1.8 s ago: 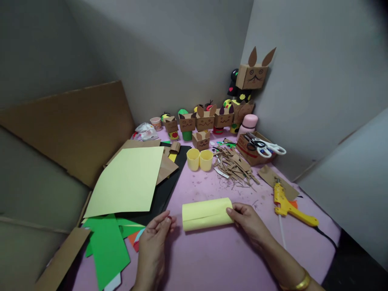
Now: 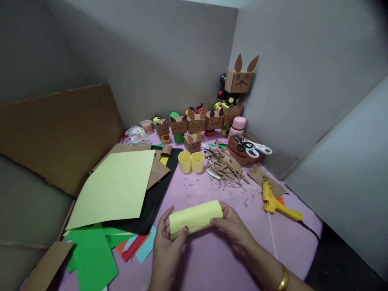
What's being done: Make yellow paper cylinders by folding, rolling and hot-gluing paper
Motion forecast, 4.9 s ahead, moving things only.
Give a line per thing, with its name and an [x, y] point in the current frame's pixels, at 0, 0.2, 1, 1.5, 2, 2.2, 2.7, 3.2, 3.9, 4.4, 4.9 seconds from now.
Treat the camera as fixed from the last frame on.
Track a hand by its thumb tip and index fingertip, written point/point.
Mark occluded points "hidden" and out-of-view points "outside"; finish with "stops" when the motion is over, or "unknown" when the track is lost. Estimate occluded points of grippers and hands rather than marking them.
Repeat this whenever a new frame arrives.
rolled yellow paper cylinder: [196, 218] [195, 219] [200, 226] [200, 226] [200, 226] [200, 226] [200, 226] [200, 226] [200, 226] [200, 228] [194, 230]
left hand: [187, 224]/[172, 207] [186, 223]/[171, 207] [180, 231]/[182, 249] [200, 237]/[204, 249] [186, 230]/[188, 247] [199, 236]/[200, 247] [189, 228]/[188, 264] [202, 241]/[197, 280] [168, 273]/[173, 263] [179, 233]/[184, 233] [189, 230]/[190, 227]
right hand: [209, 222]/[209, 209] [212, 220]/[212, 209] [213, 220]/[213, 235] [202, 231]/[203, 251] [201, 231]/[202, 258] [204, 229]/[203, 255] [199, 244]/[198, 245] [203, 243]/[206, 260] [211, 239]/[219, 262] [220, 205]/[215, 212] [215, 221]/[211, 225]

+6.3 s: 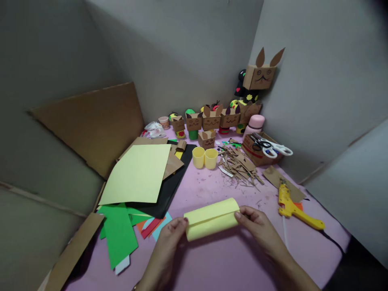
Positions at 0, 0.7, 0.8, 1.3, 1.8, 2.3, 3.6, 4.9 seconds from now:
rolled yellow paper cylinder: [212, 219] [214, 222] [214, 221] [209, 221] [215, 223] [214, 222] [215, 224] [220, 213]
left hand: [187, 216]/[194, 222] [208, 228]/[211, 220] [210, 231]/[213, 222] [205, 229]/[204, 221] [205, 227]/[206, 219] [192, 221]/[198, 221] [193, 221]/[195, 216] [196, 225]/[191, 210]
right hand: [234, 212]/[232, 218] [227, 221]/[219, 218] [225, 226]/[217, 220] [231, 223]/[231, 226] [229, 224]/[220, 221] [235, 210]/[229, 215] [234, 211]/[229, 210] [242, 209]/[236, 206]

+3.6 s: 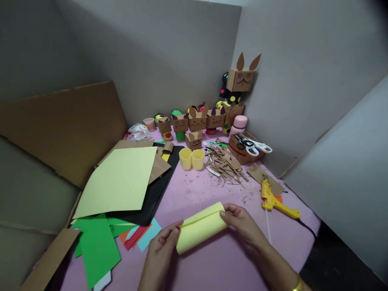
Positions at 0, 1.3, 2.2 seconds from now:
rolled yellow paper cylinder: [201, 227] [205, 216] [202, 219]
left hand: [180, 226]/[183, 221] [182, 231]/[178, 215] [178, 242]/[168, 220]
right hand: [220, 212]/[216, 211] [227, 209]/[222, 207] [232, 222]/[224, 221]

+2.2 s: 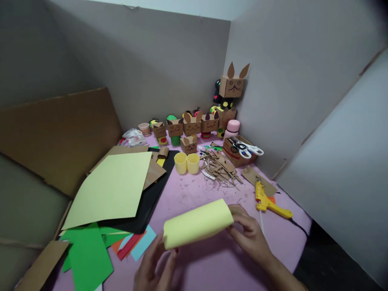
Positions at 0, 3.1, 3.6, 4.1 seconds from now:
left hand: [174, 249]/[164, 226] [175, 237]/[180, 221] [175, 240]/[180, 224] [175, 240]/[182, 225]

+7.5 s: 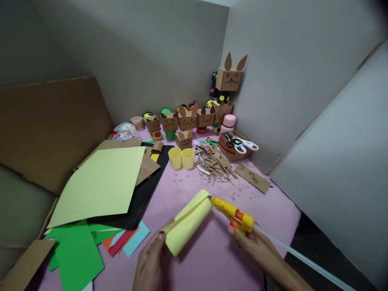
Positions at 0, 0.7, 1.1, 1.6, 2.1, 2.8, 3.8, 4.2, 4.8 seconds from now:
yellow hot glue gun: [233, 214] [230, 222] [225, 230] [217, 241] [212, 248] [206, 257] [206, 258] [207, 259] [213, 251]
right hand: [230, 226]/[223, 219] [225, 235]/[219, 228] [222, 243]/[214, 233] [215, 261]/[208, 250] [209, 274]/[201, 259] outside/[196, 275] [205, 286]/[199, 276] [204, 285]/[198, 272] [211, 272]/[205, 262]

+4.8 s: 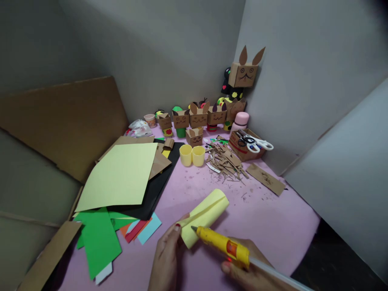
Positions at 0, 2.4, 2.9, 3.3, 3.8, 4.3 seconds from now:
rolled yellow paper cylinder: [204, 217] [207, 227] [203, 223] stops
yellow hot glue gun: [225, 246] [272, 193] stops
left hand: [179, 223]/[188, 214] [174, 222]/[186, 221] [170, 226]/[184, 226] [178, 220]/[185, 220] [184, 223]/[188, 217] [184, 226]/[186, 213]
right hand: [222, 266]/[216, 256] [244, 192]/[230, 207] [227, 201]/[223, 220] [219, 210]/[212, 220] [222, 211]/[212, 220] unknown

